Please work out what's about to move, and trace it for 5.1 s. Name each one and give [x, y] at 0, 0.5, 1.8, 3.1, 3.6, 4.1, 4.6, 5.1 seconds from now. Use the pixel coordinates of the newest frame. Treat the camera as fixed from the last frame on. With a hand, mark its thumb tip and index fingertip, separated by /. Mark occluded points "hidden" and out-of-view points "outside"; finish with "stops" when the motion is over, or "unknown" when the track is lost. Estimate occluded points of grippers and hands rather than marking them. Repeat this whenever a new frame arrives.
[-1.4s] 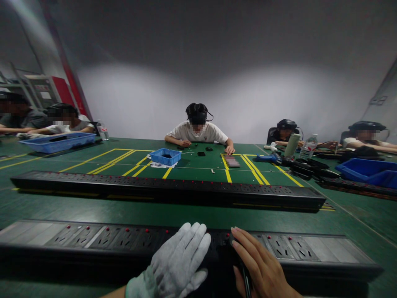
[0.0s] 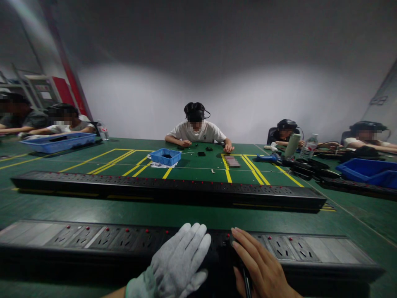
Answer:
black power plug with cord: [226, 251] [227, 252] [227, 248] [258, 242] [258, 236] [248, 233] [237, 230] [231, 242]
long black power strip: [184, 251] [184, 251] [185, 249] [204, 247] [202, 243] [203, 247] stops
left hand: [202, 267]/[210, 239] [202, 266]/[210, 239] [203, 265]/[209, 238] [204, 257]/[211, 236] [204, 254]/[211, 234] [204, 255]/[210, 234] [203, 256]/[211, 236] [203, 259]/[212, 235]
right hand: [245, 262]/[232, 245] [245, 262]/[231, 245] [238, 247]/[231, 247] [270, 239]/[265, 232] [269, 237]/[264, 224] unknown

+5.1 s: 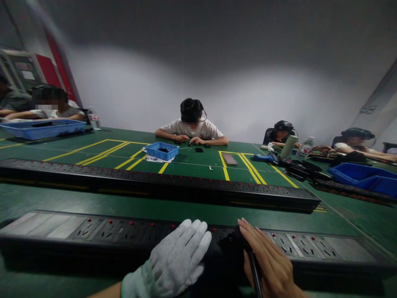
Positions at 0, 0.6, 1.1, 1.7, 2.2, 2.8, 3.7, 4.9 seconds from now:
right hand: [252, 247]/[240, 228] [269, 265]/[246, 244] [257, 264]/[241, 243] [255, 261]/[240, 243] [256, 260]/[241, 243] [257, 261]/[241, 244] stops

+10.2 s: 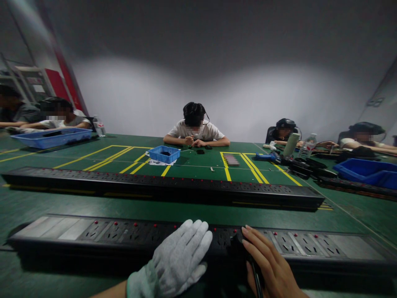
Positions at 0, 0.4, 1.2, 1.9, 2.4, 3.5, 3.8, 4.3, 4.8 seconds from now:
black power plug with cord: [238, 243] [238, 243] [238, 243] [265, 225] [221, 224] [214, 244] stops
right hand: [260, 263]/[241, 243] [261, 263]/[241, 242] [257, 257]/[241, 242] [270, 242]/[262, 228] [223, 221]/[219, 215] [234, 261]/[217, 243] stops

